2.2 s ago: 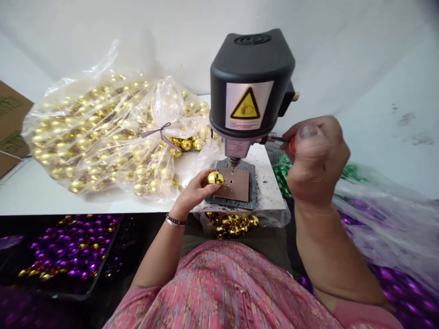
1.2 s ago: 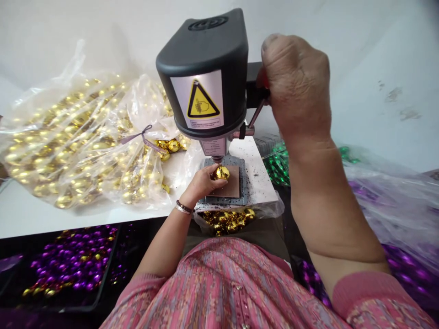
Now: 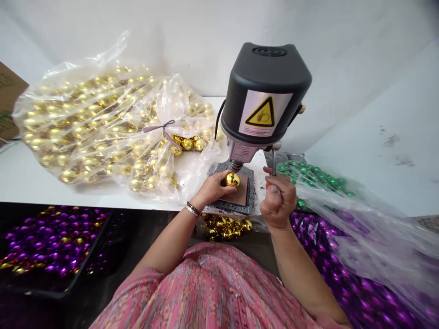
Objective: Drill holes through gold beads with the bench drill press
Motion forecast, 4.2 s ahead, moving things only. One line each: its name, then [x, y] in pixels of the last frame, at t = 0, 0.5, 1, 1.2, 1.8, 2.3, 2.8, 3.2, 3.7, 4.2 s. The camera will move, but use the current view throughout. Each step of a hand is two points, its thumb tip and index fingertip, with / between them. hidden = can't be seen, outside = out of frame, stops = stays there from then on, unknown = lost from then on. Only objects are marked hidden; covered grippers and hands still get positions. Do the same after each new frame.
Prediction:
gold bead: [233, 181] [228, 210] hidden hidden hidden hidden hidden hidden hidden hidden
gold bead: hidden hidden hidden hidden [189, 157] [219, 178] [224, 178] [232, 180] stops
drill press lever with red knob: [274, 172] [296, 146] [294, 151] [294, 151] [291, 155] [291, 155] [295, 148] [291, 149] [279, 163] [276, 165]
left hand: [234, 188]/[235, 179] [226, 211]/[229, 189] unknown
right hand: [269, 188]/[264, 180] [322, 125]/[294, 142] [313, 139]/[289, 151] [312, 140]/[288, 152] [307, 146]/[286, 154] [314, 148]/[285, 153] [312, 149]/[287, 155] [309, 150]/[287, 156] [275, 181]/[270, 180] [277, 180]/[270, 176]

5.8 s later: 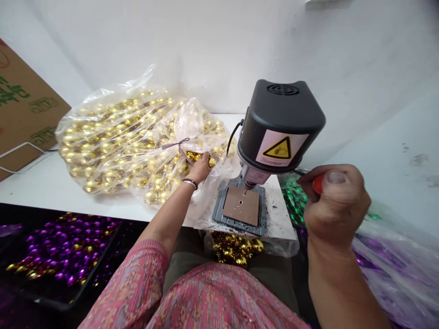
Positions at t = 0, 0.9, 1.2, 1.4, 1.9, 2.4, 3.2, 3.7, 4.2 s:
gold bead: hidden [231, 196] [235, 193] [238, 193] [240, 196] [242, 199] [244, 198] [244, 198] [237, 211]
drill press lever with red knob: [309, 178] [310, 179] [311, 178] [312, 176] [315, 150] [313, 146] [298, 189] [291, 189] [309, 179]
left hand: [211, 168]/[211, 158] [238, 196]/[233, 191] [244, 197]/[236, 189] [246, 199]/[237, 190] [246, 205]/[240, 188] [246, 208]/[244, 194] [247, 208]/[246, 191] [246, 207]/[245, 194] [242, 222]/[241, 203]
right hand: [325, 172]/[304, 180] [331, 178]/[305, 182] [332, 179]/[303, 181] [330, 178]/[303, 181] [356, 95]/[316, 138] [363, 96]/[314, 128] [295, 203]/[289, 205] [282, 208]/[280, 203] [338, 158]/[315, 178]

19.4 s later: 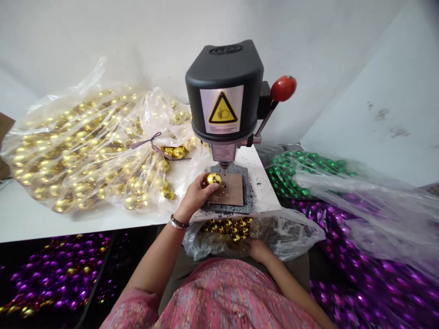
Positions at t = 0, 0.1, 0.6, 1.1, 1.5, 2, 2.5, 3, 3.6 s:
gold bead: [213, 180] [217, 181] [225, 183] stops
drill press lever with red knob: [273, 106] [273, 106] [273, 106] [273, 106] [274, 104] [269, 119] [259, 155] [259, 157] [259, 159]
left hand: [218, 183]/[214, 175] [221, 184]/[216, 174] [226, 190]/[225, 173] [228, 192]/[225, 173] stops
right hand: [241, 245]/[243, 240] [241, 246]/[243, 241] [240, 247]/[241, 242] [254, 226]/[255, 233] [314, 67]/[282, 81] [286, 62]/[271, 102] [267, 168]/[261, 165] [264, 175]/[258, 169] [264, 173]/[259, 168]

